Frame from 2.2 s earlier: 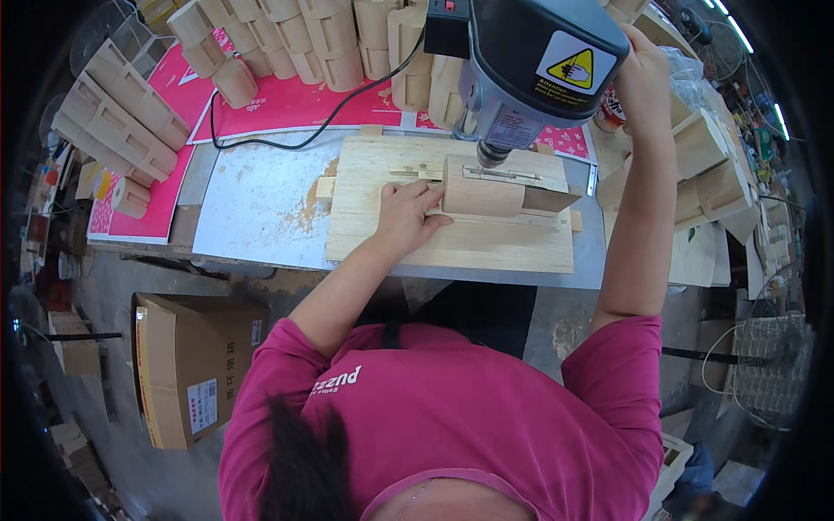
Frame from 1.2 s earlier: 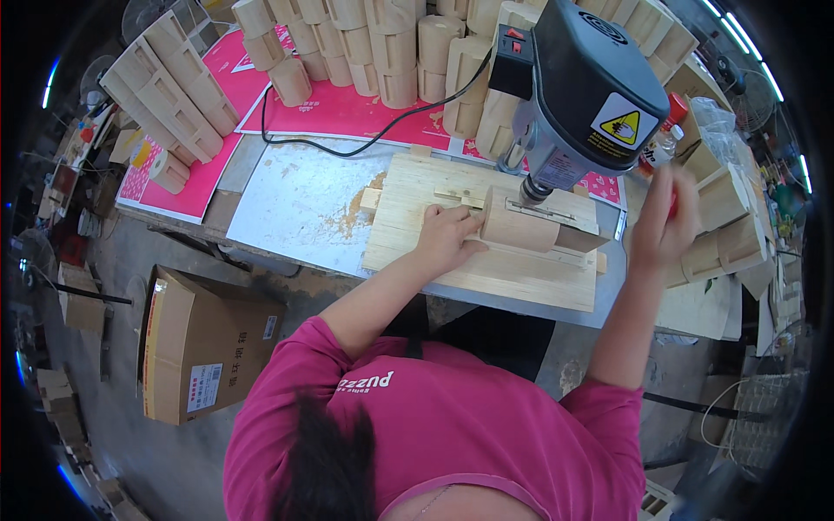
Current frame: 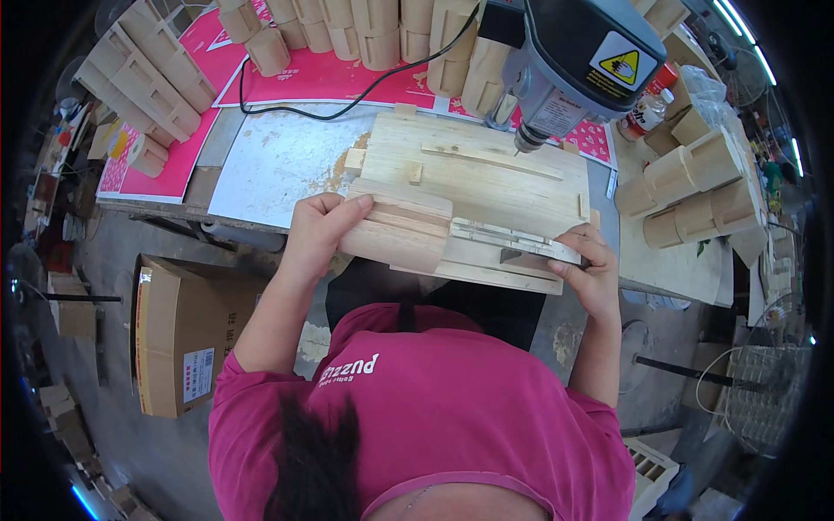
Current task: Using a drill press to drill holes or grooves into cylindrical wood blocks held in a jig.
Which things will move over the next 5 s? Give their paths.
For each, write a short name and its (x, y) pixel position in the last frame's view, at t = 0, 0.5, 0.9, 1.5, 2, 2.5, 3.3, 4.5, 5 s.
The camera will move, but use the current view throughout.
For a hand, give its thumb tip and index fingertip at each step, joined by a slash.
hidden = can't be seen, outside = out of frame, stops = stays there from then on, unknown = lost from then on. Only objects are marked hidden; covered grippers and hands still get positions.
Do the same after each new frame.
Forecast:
cylindrical grooved wood block: (396, 228) (430, 240) (483, 218) (484, 175) (483, 176) (480, 176) (511, 179) (481, 166) (480, 166)
wooden jig with metal guide arm: (511, 254) (519, 258) (536, 236) (537, 185) (542, 189) (540, 189) (565, 196) (515, 172) (539, 173)
drill press feed lever with red knob: hidden hidden hidden hidden (652, 54) (611, 167) (652, 70) (647, 74) (664, 76)
left hand: (358, 198)/(357, 218) (408, 204)/(394, 231) (460, 236)/(454, 215) (452, 203)/(444, 169) (448, 205)/(450, 171) (446, 206)/(449, 171) (474, 209)/(475, 176) (462, 195)/(466, 175) (463, 194)/(467, 174)
right hand: (546, 266)/(552, 246) (549, 274)/(553, 252) (545, 243)/(551, 225) (541, 185)/(550, 167) (664, 45)/(654, 36) (617, 175)/(614, 162) (647, 37)/(641, 42) (615, 48)/(614, 67) (558, 161)/(562, 146)

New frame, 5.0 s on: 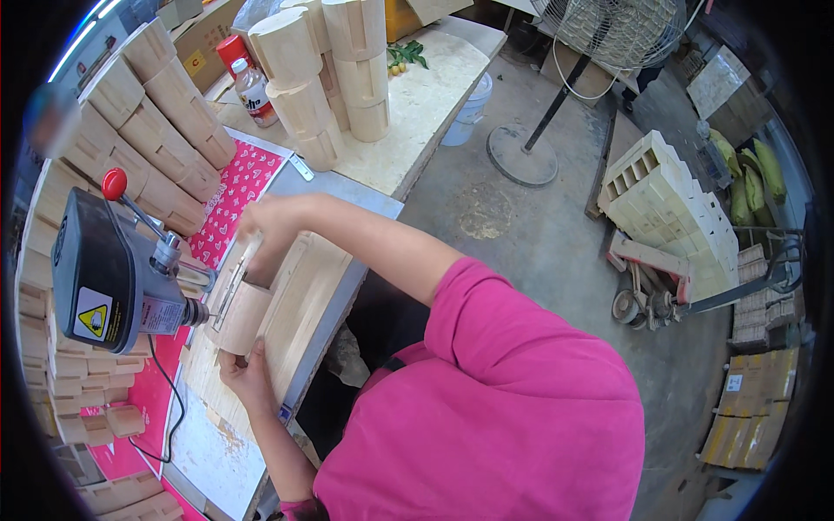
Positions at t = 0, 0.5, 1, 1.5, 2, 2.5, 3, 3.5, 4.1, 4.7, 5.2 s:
cylindrical grooved wood block: (240, 317) (240, 442) (250, 438) (265, 374) (252, 303) (247, 317) (247, 317) (248, 320) (257, 296) stops
wooden jig with metal guide arm: (255, 267) (325, 341) (300, 346) (293, 329) (277, 262) (271, 270) (273, 268) (272, 272) (283, 249) stops
drill press feed lever with red knob: (128, 199) (128, 199) (128, 199) (128, 199) (128, 199) (120, 194) (112, 188) (232, 254) (135, 158) (228, 260) (115, 196)
left hand: (260, 342)/(244, 332) (231, 463)/(225, 456) (223, 451)/(242, 457) (268, 400)/(264, 393) (284, 348)/(238, 335) (268, 357)/(238, 346) (269, 357)/(239, 345) (268, 359)/(237, 345) (277, 336)/(247, 326) stops
right hand: (242, 255)/(234, 237) (320, 314)/(309, 300) (318, 318)/(298, 305) (308, 312)/(289, 300) (284, 249)/(270, 234) (232, 234)/(216, 212) (122, 182)/(142, 170) (249, 268)/(238, 265) (122, 160)/(132, 143) (245, 264)/(240, 266) (134, 186)/(147, 180)

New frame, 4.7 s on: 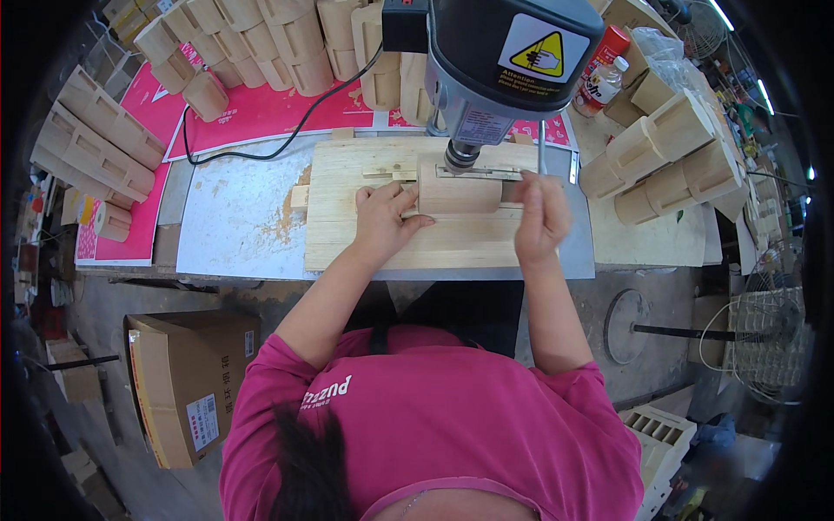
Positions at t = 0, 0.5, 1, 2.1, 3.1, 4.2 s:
cylindrical grooved wood block: (459, 186) (456, 186) (463, 184) (208, 233) (89, 211) (83, 212)
wooden jig with metal guide arm: (512, 190) (518, 191) (520, 188) (478, 274) (515, 260) (509, 246)
drill press feed lever with red knob: (541, 167) (606, 43) hidden hidden hidden hidden
left hand: (428, 224)/(421, 191) (427, 224)/(420, 192) (437, 221)/(429, 192) (177, 244)/(198, 226) (87, 205)/(77, 210) (81, 205)/(64, 212)
right hand: (534, 182)/(525, 175) (601, 55)/(594, 61) (531, 169)/(535, 146) (515, 251)/(516, 244) (546, 250)/(550, 249) (539, 238)/(541, 238)

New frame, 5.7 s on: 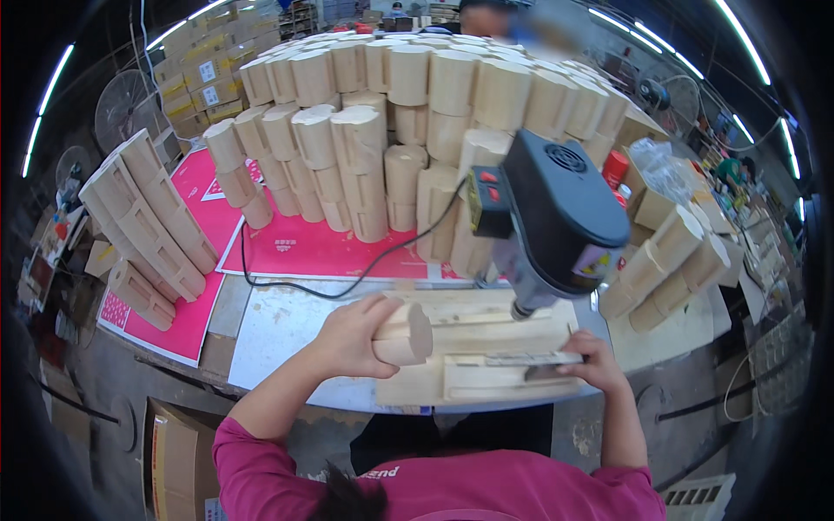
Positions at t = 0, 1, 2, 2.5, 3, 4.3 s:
cylindrical grooved wood block: (397, 333) (440, 354) (499, 343) (482, 326) (479, 327) (505, 327)
wooden jig with metal guide arm: (528, 373) (525, 353) (546, 343) (532, 325) (531, 324) (554, 324)
left hand: (391, 363)/(398, 303) (434, 378)/(448, 323) (472, 381)/(463, 344) (453, 360)/(451, 331) (454, 360)/(450, 334) (472, 356)/(468, 336)
right hand: (559, 375)/(563, 356) (542, 354)/(544, 337) (558, 337)/(570, 323) (545, 329)/(557, 307) (606, 159)/(594, 160) (605, 174)/(604, 182)

